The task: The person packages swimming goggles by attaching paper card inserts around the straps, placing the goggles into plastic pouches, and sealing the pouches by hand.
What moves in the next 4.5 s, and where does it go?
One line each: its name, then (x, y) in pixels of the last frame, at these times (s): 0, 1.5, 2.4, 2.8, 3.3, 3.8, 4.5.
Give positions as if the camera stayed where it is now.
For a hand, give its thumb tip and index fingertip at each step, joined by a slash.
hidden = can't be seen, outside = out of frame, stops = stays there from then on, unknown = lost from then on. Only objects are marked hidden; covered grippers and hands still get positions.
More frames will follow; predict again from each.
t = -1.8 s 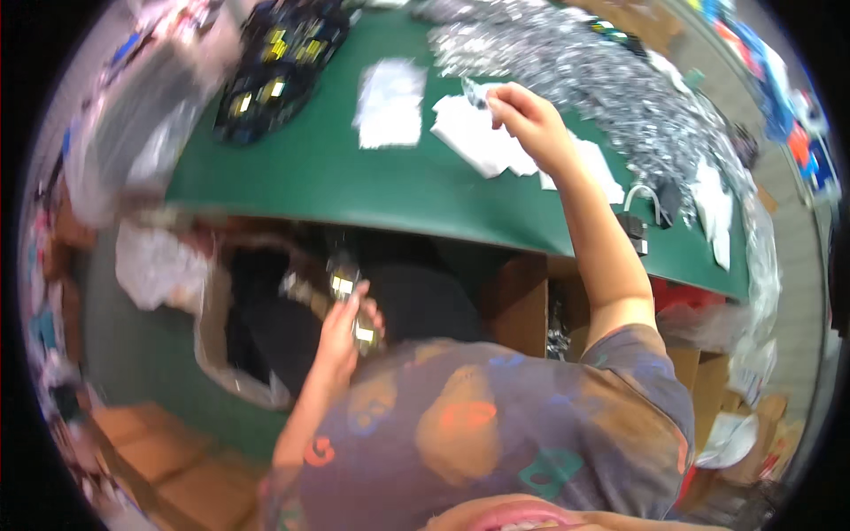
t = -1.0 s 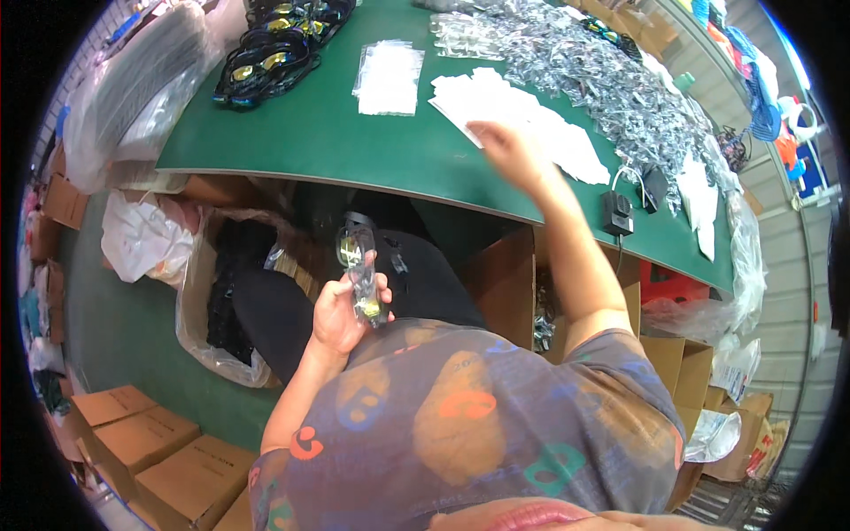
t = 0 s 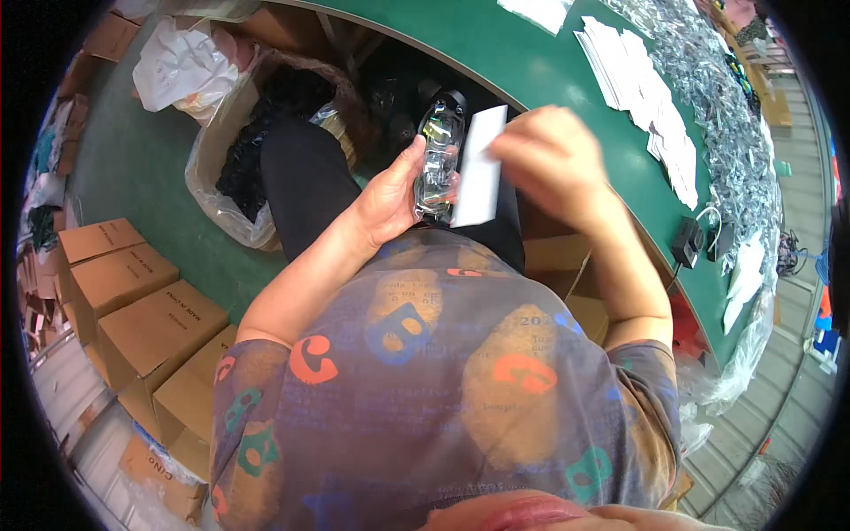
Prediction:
black swimming goggles with mirrored lenses: (440, 157) (363, 147) (405, 163) (395, 195) (395, 227) (396, 236) (462, 188)
white paper card insert: (479, 166) (361, 137) (393, 174) (385, 210) (383, 238) (382, 236) hidden
left hand: (414, 136)/(459, 156) (370, 167)/(392, 127) (410, 189)/(420, 180) (396, 220)/(412, 211) (397, 216)/(412, 222) (404, 214)/(421, 240) (520, 96)/(530, 38)
right hand: (518, 159)/(509, 140) (489, 167)/(451, 156) (407, 115)/(410, 92) (416, 164)/(396, 146) (429, 208)/(401, 189) (420, 229)/(416, 213) (449, 220)/(452, 203)

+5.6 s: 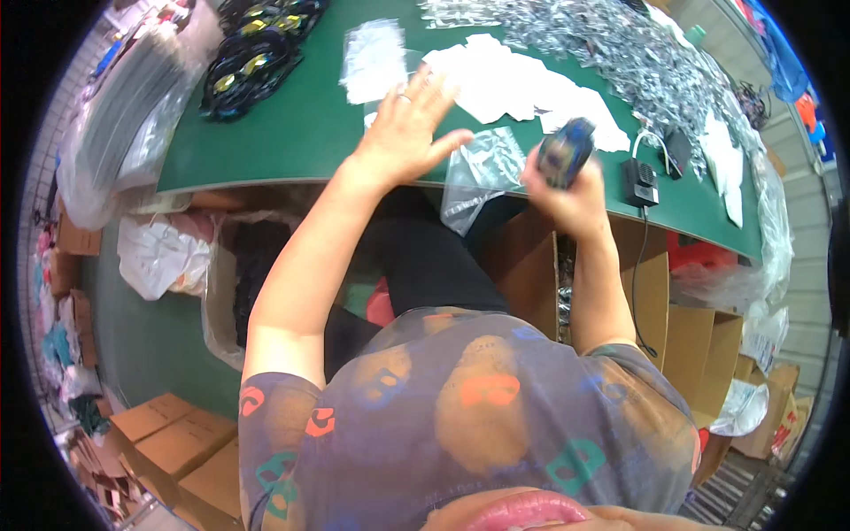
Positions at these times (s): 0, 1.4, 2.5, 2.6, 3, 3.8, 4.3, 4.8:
black swimming goggles with mirrored lenses: (564, 154) (481, 146) (479, 148) (479, 145) (520, 89) (557, 122) (561, 114) (561, 114)
clear plastic pouch: (478, 175) (503, 183) (494, 198) (494, 202) (496, 161) (344, 273) (330, 267) (314, 264)
clear plastic pouch: (409, 69) (364, 29) (353, 16) (359, 9) hidden hidden hidden hidden
left hand: (457, 143)/(450, 95) (443, 24)/(429, 25) (350, 39)/(333, 25) (382, 74)/(367, 52) (470, 195)/(483, 181) (336, 270)/(335, 265) (317, 263)/(319, 260) (321, 266)/(317, 272)
right hand: (520, 182)/(528, 172) (488, 155)/(494, 130) (489, 159)/(493, 132) (490, 158)/(495, 130) (503, 115)/(511, 106) (527, 137)/(546, 131) stops

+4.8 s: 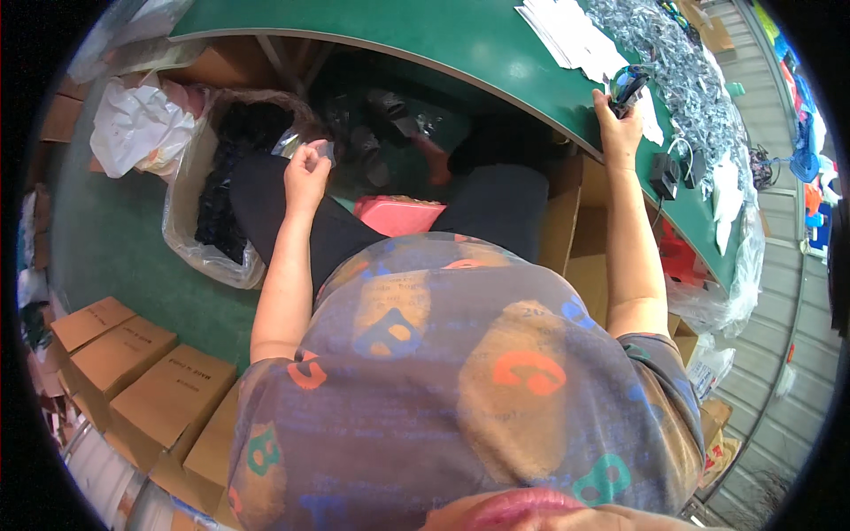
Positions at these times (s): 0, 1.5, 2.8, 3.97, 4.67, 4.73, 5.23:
black swimming goggles with mirrored lenses: (626, 90) (428, 159) (431, 166) (438, 183) (439, 189) (436, 182) (412, 187)
clear plastic pouch: (319, 153) (301, 229) (297, 221) (285, 247) (281, 245) (282, 243) (300, 250)
clear plastic pouch: (425, 123) (425, 123) (414, 137) (435, 162) (425, 163) (429, 158) (446, 158)
left hand: (325, 157)/(319, 162) (296, 219)/(297, 217) (277, 205)/(279, 199) (285, 212)/(286, 205) (271, 217)/(273, 214) (275, 218)/(276, 215) (283, 224)/(281, 216)
right hand: (595, 92)/(606, 101) (415, 169)/(420, 168) (427, 183)/(430, 173) (453, 162)/(452, 154) (508, 220)/(510, 214) (502, 207)/(503, 202) (458, 187)/(454, 186)

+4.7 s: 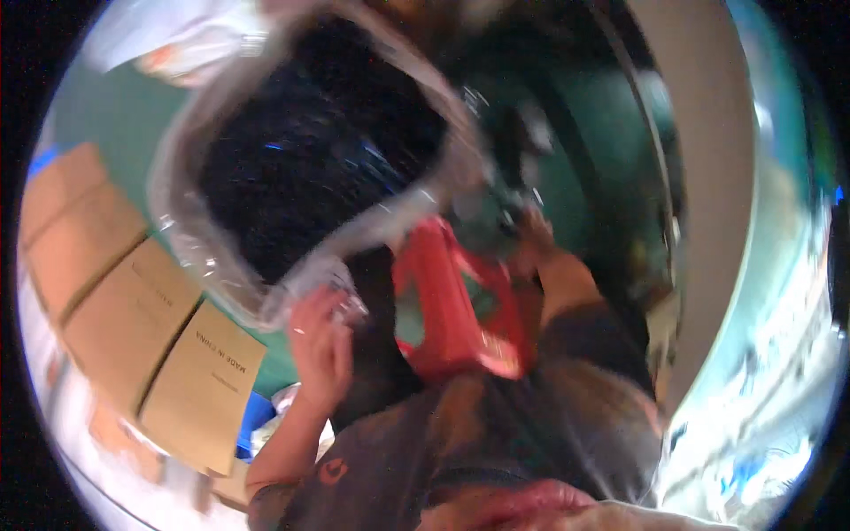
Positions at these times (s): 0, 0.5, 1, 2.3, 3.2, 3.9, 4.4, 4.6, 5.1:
black swimming goggles with mirrored lenses: (513, 219) (492, 227) (459, 239) (660, 442) (665, 450) (669, 448) (711, 453) (705, 485) (693, 468)
clear plastic pouch: (332, 292) (350, 308) (346, 257) hidden (780, 348) stops
clear plastic pouch: (526, 200) (544, 222) hidden (699, 437) (690, 452) (691, 455) (700, 472) (693, 507) (710, 480)
left hand: (348, 328)/(350, 316) (355, 334)/(356, 319) (350, 279)/(353, 263) unknown
right hand: (550, 294)/(554, 286) (529, 246)/(526, 237) (447, 268)/(450, 253) (655, 434)/(679, 439) (662, 440)/(680, 439) (665, 442)/(680, 441) (696, 458)/(708, 439) (695, 490)/(705, 474) (692, 470)/(697, 458)

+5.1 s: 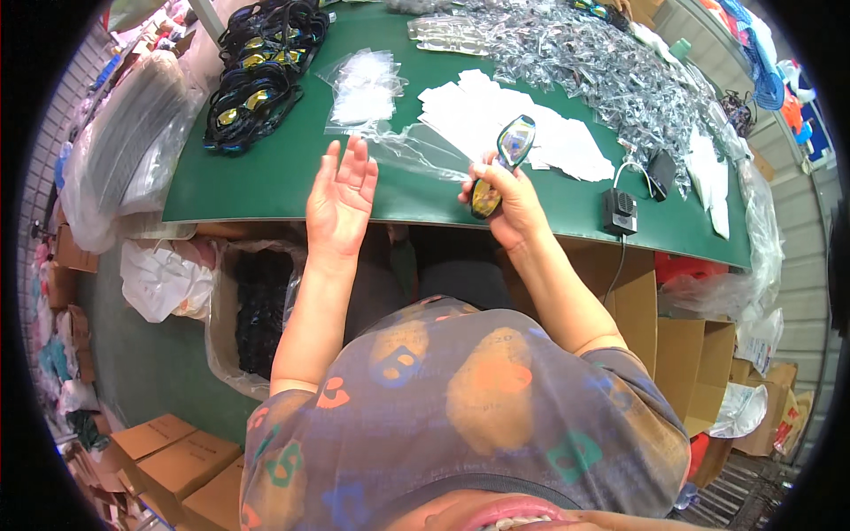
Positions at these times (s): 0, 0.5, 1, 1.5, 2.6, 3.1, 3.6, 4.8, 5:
black swimming goggles with mirrored lenses: (502, 166) (562, 126) (565, 111) (495, 173) (475, 198) (467, 199) (466, 188) (448, 170) (436, 210)
clear plastic pouch: (418, 151) (456, 191) (441, 148) (408, 152) (411, 173) (413, 173) (403, 214) (413, 184) (402, 155)
left hand: (326, 157)/(337, 143) (424, 218)/(421, 217) (416, 218)/(379, 134) (352, 138)/(352, 139) (409, 213)/(410, 197) (406, 207)/(409, 200) (418, 216)/(413, 211) (394, 179)/(396, 170) (397, 172)/(402, 162)
right hand: (478, 169)/(485, 162) (526, 140)/(529, 127) (537, 117)/(542, 105) (474, 179)/(477, 170) (447, 227)/(451, 222) (439, 227)/(444, 221) (433, 214)/(434, 202) (433, 201)/(448, 170) (437, 240)/(447, 193)

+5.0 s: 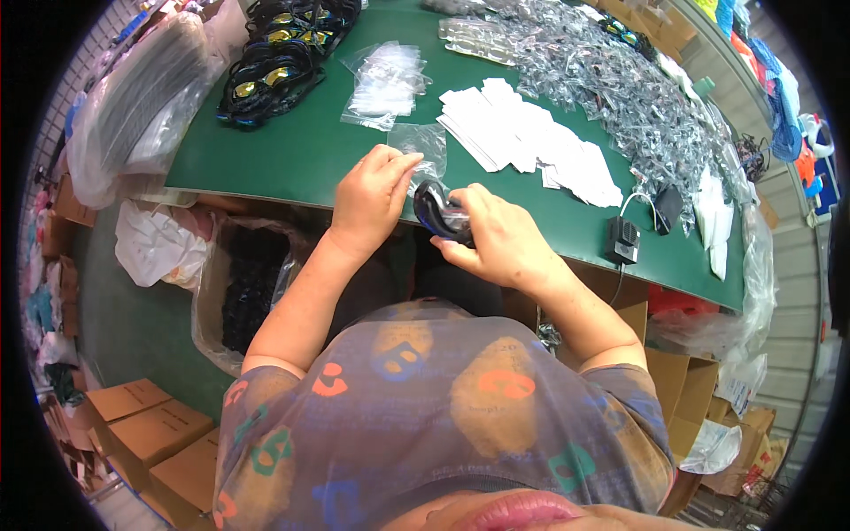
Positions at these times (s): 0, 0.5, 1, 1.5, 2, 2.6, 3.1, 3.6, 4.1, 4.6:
black swimming goggles with mirrored lenses: (444, 215) (446, 203) (438, 167) (419, 201) (415, 191) (418, 183) (421, 176) (421, 169) (444, 213) (422, 265)
clear plastic pouch: (417, 154) (421, 128) (429, 134) (375, 137) (386, 152) (418, 146) (419, 155) (413, 163) (444, 216) (421, 260)
left hand: (410, 171)/(417, 162) (423, 196)/(420, 193) (419, 193)/(415, 188) (435, 204)/(435, 164) (402, 157)/(437, 170) (407, 219)/(406, 192) (404, 204)/(405, 201) (441, 222)/(429, 213) (418, 236)/(384, 236) (397, 243)/(383, 239)
right hand: (441, 246)/(457, 199) (441, 193)/(430, 210) (433, 207)/(435, 171) (416, 237)/(407, 221) (435, 230)/(452, 165) (431, 232)/(433, 196) (434, 223)/(437, 201) (441, 190)/(448, 198) (473, 251)/(478, 237) (417, 288)/(420, 244)

